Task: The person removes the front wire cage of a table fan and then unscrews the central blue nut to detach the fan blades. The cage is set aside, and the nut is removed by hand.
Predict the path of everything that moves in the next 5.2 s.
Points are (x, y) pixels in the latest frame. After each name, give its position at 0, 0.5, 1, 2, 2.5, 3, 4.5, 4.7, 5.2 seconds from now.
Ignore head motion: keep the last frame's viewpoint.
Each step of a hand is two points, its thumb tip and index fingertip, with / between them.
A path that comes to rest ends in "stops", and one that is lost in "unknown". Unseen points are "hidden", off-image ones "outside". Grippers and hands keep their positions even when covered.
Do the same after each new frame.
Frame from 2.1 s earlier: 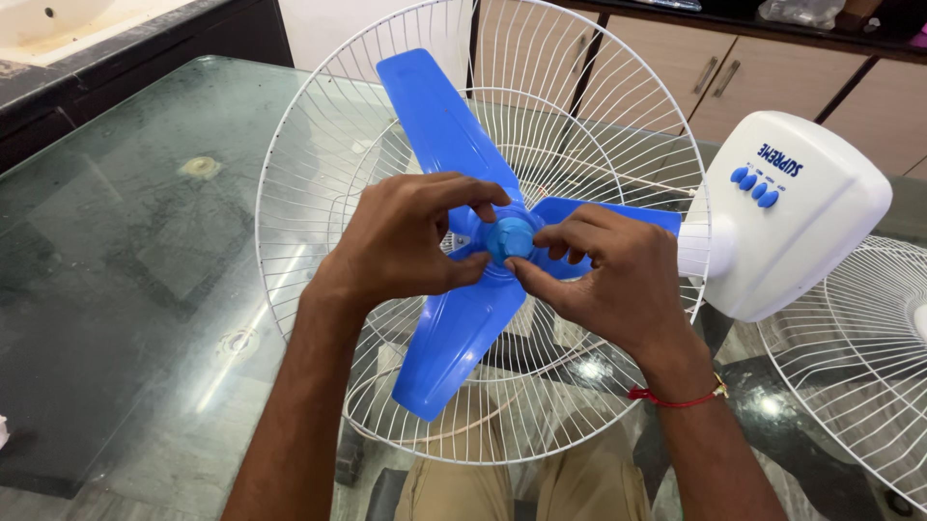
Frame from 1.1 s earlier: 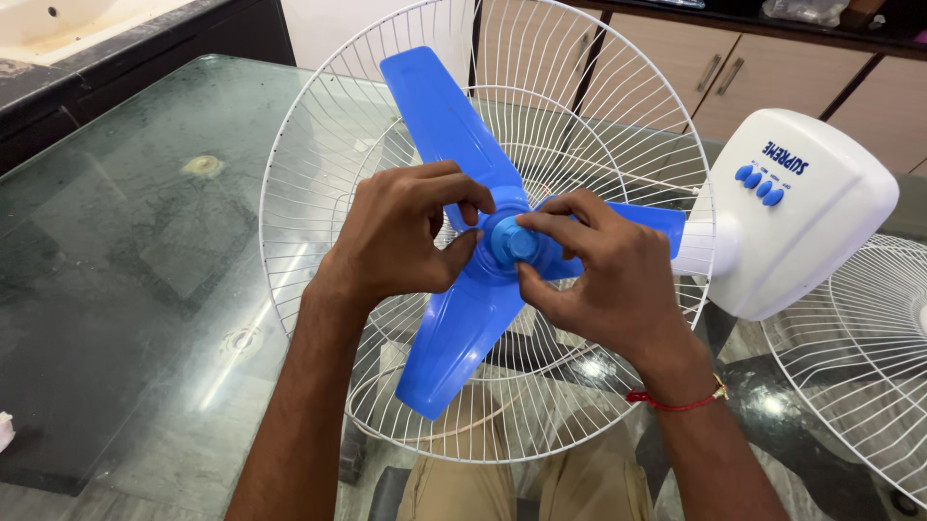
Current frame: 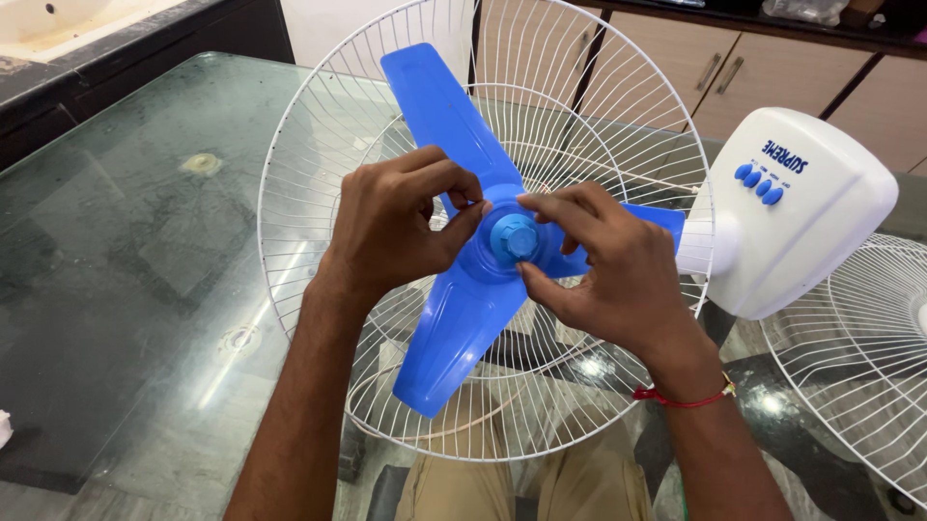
left hand: (482, 210)/(470, 201) (505, 277)/(509, 213) (501, 258)/(488, 194) (494, 218)/(460, 204) (492, 217)/(453, 209) (460, 221)/(470, 204) (498, 268)/(503, 198) (483, 231)/(484, 188) (495, 264)/(499, 198)
right hand: (526, 267)/(521, 207) (520, 238)/(549, 254) (514, 267)/(523, 224) (537, 275)/(544, 265) (531, 272)/(534, 243) (507, 279)/(502, 217) (513, 286)/(515, 213) (525, 282)/(534, 245) (515, 291)/(520, 217)

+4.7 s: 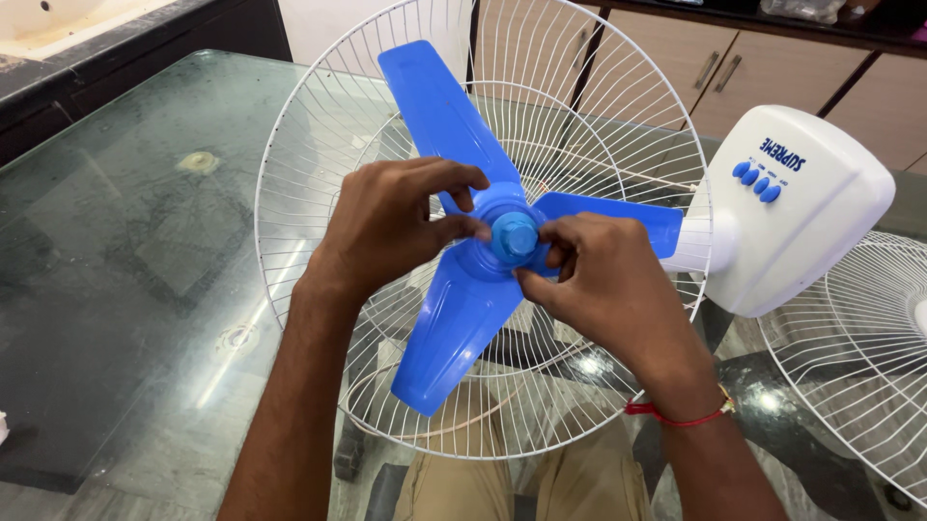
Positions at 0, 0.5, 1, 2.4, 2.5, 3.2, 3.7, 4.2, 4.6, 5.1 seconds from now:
left hand: (482, 229)/(483, 185) (494, 263)/(498, 196) (495, 265)/(496, 197) (478, 215)/(489, 197) (472, 216)/(490, 198) (475, 225)/(493, 196) (451, 213)/(487, 193) (460, 229)/(492, 196) (474, 234)/(494, 199) (490, 254)/(503, 213)
right hand: (524, 280)/(532, 243) (514, 289)/(519, 215) (519, 289)/(524, 201) (510, 296)/(525, 221) (518, 287)/(531, 227) (497, 265)/(540, 256) (492, 310)/(488, 268) (512, 277)/(524, 219) (501, 304)/(516, 273) (517, 263)/(527, 244)

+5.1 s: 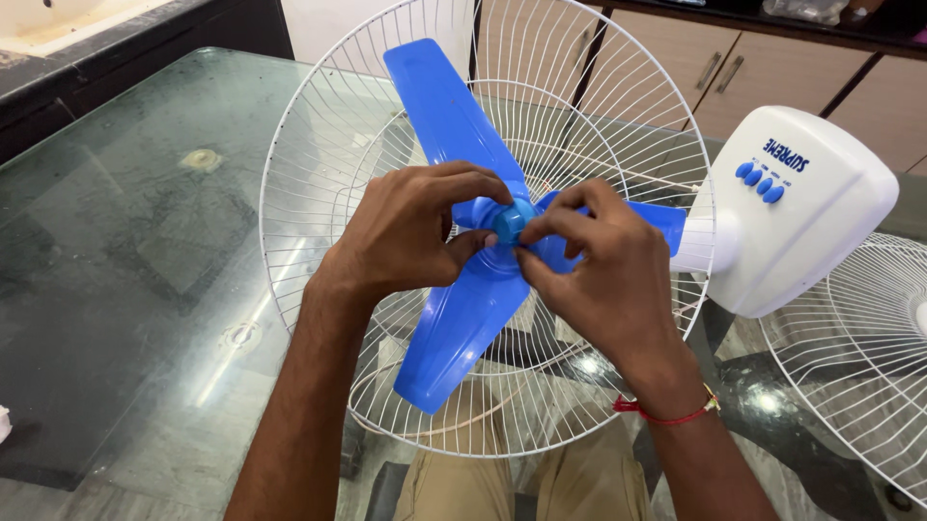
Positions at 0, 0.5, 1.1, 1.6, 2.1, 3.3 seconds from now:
light blue plastic blade nut: (513, 223) (508, 226) (605, 206) (728, 309) (747, 354) (749, 391)
left hand: (491, 250)/(505, 209) (509, 245)/(509, 206) (543, 232)/(535, 201) (511, 234)/(528, 216) (518, 246)/(523, 233) (518, 245)/(520, 233)
right hand: (519, 260)/(529, 240) (521, 256)/(521, 207) (613, 235)/(633, 189) (747, 328)/(757, 291) (762, 365)/(776, 341) (764, 397)/(767, 383)

